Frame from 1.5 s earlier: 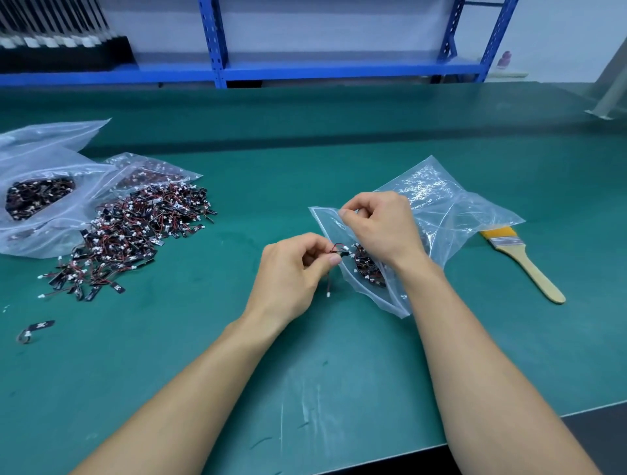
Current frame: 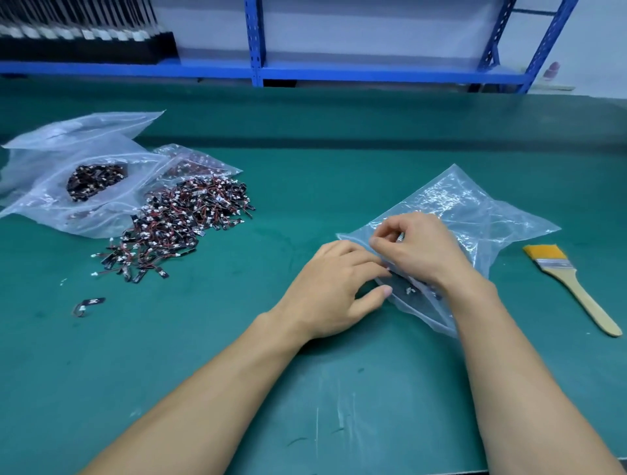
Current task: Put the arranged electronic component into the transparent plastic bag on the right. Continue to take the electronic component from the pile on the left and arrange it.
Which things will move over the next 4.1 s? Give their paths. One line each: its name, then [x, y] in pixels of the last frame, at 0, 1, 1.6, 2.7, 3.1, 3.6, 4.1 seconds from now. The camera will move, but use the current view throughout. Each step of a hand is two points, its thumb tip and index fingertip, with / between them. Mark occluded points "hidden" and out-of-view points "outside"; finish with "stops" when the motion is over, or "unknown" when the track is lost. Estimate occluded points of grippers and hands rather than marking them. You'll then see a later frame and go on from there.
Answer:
transparent plastic bag with components: [454, 243] [464, 236] stops
small wired circuit board: hidden hidden [284, 284] [286, 285] [283, 285] [299, 295] [298, 295]
left hand: [387, 288]/[387, 275] [276, 243]/[263, 220] [261, 234]/[253, 204] [284, 282]/[287, 269] [280, 284]/[273, 275] [299, 289]/[301, 278] [295, 290]/[292, 278]
right hand: [370, 237]/[375, 247] [326, 249]/[343, 240] [353, 242]/[365, 247] [307, 273]/[305, 263] [314, 272]/[316, 275] stops

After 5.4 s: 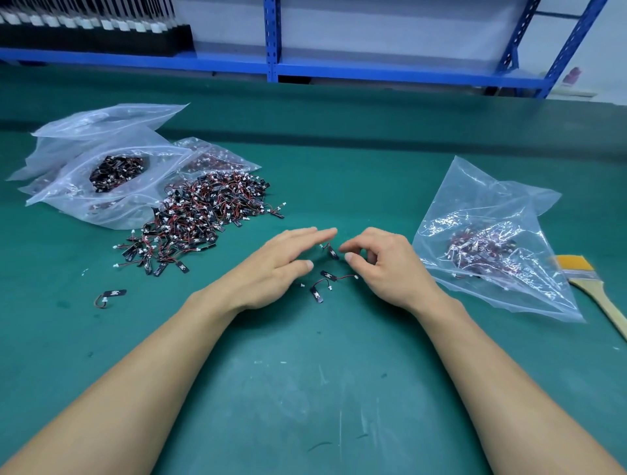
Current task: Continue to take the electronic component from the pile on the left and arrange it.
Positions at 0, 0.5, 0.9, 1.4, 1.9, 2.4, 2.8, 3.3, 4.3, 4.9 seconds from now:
small wired circuit board: [333, 253] [350, 259] [368, 282] stops
small wired circuit board: hidden hidden hidden [298, 244] [286, 293] [280, 293] [300, 301] [293, 329] stops
small wired circuit board: hidden hidden hidden hidden [272, 318] [268, 315] [286, 325] [311, 327] [317, 358] [324, 336]
left hand: [309, 263]/[334, 232] [264, 242]/[280, 216] [286, 227]/[289, 219] [294, 244]/[306, 223] [284, 297]/[291, 273] [280, 301]/[280, 283] [296, 302]/[288, 299] [304, 311]/[300, 304] [288, 334]/[290, 318] [332, 349]/[323, 321]
right hand: [348, 252]/[338, 251] [360, 258]/[340, 256] [365, 264]/[363, 276] [365, 249]/[361, 264] [369, 244]/[362, 259] [370, 244]/[363, 258] [367, 243]/[363, 259] stops

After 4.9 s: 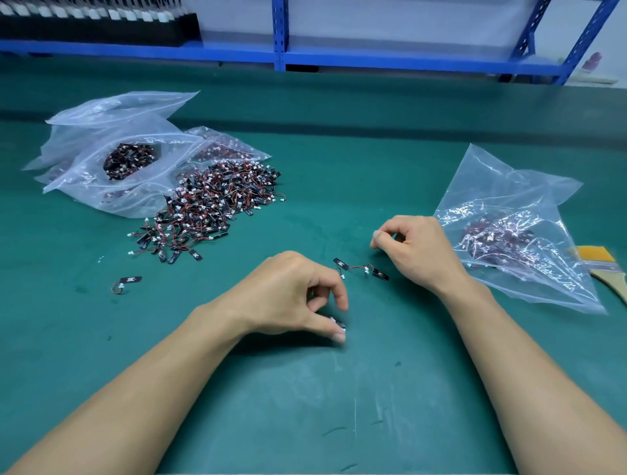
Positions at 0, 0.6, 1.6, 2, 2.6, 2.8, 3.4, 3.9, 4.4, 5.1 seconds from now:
small wired circuit board: hidden hidden hidden hidden [338, 248] [371, 320] [373, 349] [373, 349] [372, 347] [371, 334]
left hand: [347, 337]/[338, 309] [281, 233]/[270, 212] [269, 230]/[269, 213] [248, 208]/[259, 202] [340, 245]/[335, 241] [385, 308]/[380, 300] [315, 329]/[305, 300] [331, 302]/[334, 288] [374, 344]/[383, 340] [314, 241]/[324, 242]

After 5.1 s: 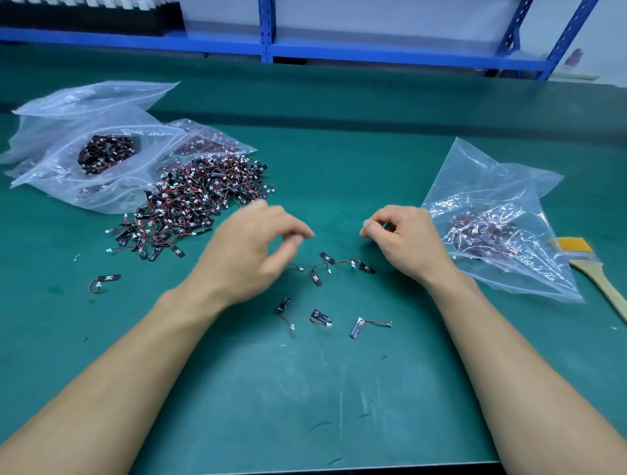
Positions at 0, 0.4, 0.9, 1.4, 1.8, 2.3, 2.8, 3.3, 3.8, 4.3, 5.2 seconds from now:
small wired circuit board: hidden hidden hidden hidden [269, 209] [317, 220] [363, 231] [374, 264] stops
left hand: [299, 236]/[308, 236] [250, 217]/[255, 208] [262, 219]/[259, 209] [262, 214]/[259, 205] [265, 202]/[264, 199] [308, 212]/[303, 211] [302, 213]/[299, 202] [247, 206]/[247, 196] [250, 215]/[249, 215] [241, 204]/[240, 210] [262, 191]/[267, 195]
right hand: [367, 222]/[363, 237] [370, 225]/[367, 236] [363, 233]/[365, 242] [361, 231]/[363, 242] [362, 231]/[363, 241] [345, 216]/[342, 223] [363, 219]/[365, 228] [385, 228]/[391, 250] [387, 219]/[397, 245] [386, 218]/[395, 243] [383, 216]/[391, 238]

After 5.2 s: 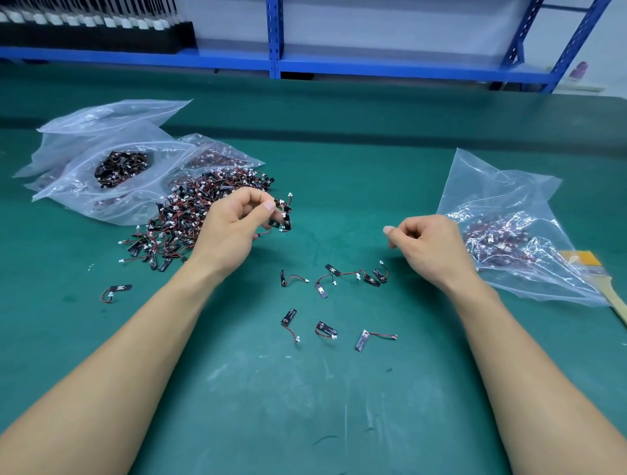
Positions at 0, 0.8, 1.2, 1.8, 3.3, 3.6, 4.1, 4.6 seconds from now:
small wired circuit board: [283, 208] [335, 236] [341, 231] [387, 299] [402, 327] stops
small wired circuit board: [285, 223] [333, 249] [353, 248] hidden [416, 337] [417, 334] stops
left hand: [269, 204]/[275, 209] [320, 234]/[324, 238] [309, 228]/[314, 227] [242, 206]/[245, 198] [261, 214]/[266, 211] stops
right hand: [388, 228]/[396, 250] [332, 247]/[341, 234] [346, 234]/[346, 227] [393, 303]/[384, 294] [411, 332]/[403, 306] [402, 310]/[394, 305] [401, 303]/[403, 301] [394, 324]/[416, 322]

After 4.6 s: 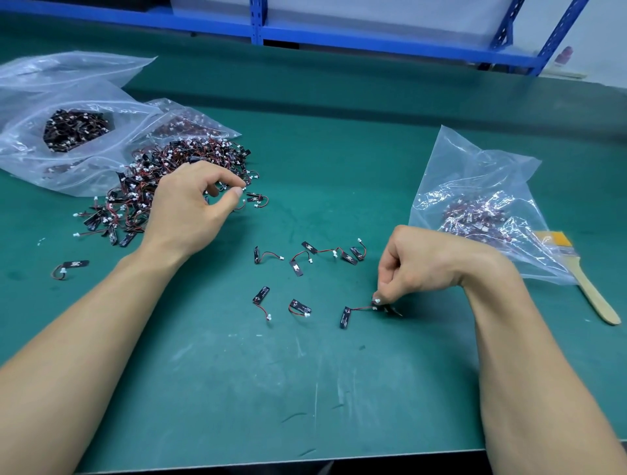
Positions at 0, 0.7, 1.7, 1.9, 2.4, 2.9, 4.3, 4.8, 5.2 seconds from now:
small wired circuit board: [380, 305] [354, 256] [331, 244] [334, 252] [326, 243] [296, 252] [339, 313] stops
small wired circuit board: [393, 310] [366, 260] [338, 248] [338, 231] [331, 228] [377, 253] [386, 303] stops
left hand: [236, 188]/[243, 186] [304, 221]/[312, 212] [324, 241]/[322, 238] [325, 241]/[321, 240] [322, 249]/[319, 246] [289, 241]/[288, 242] [262, 212]/[268, 206] [258, 219]/[264, 212] [257, 219]/[264, 212]
right hand: [370, 302]/[391, 300] [362, 250]/[372, 256] [331, 251]/[344, 245] [333, 237]/[347, 230] [335, 226]/[340, 221] [367, 247]/[369, 246] [363, 232]/[379, 245] [362, 235]/[369, 242] [363, 236]/[377, 243]

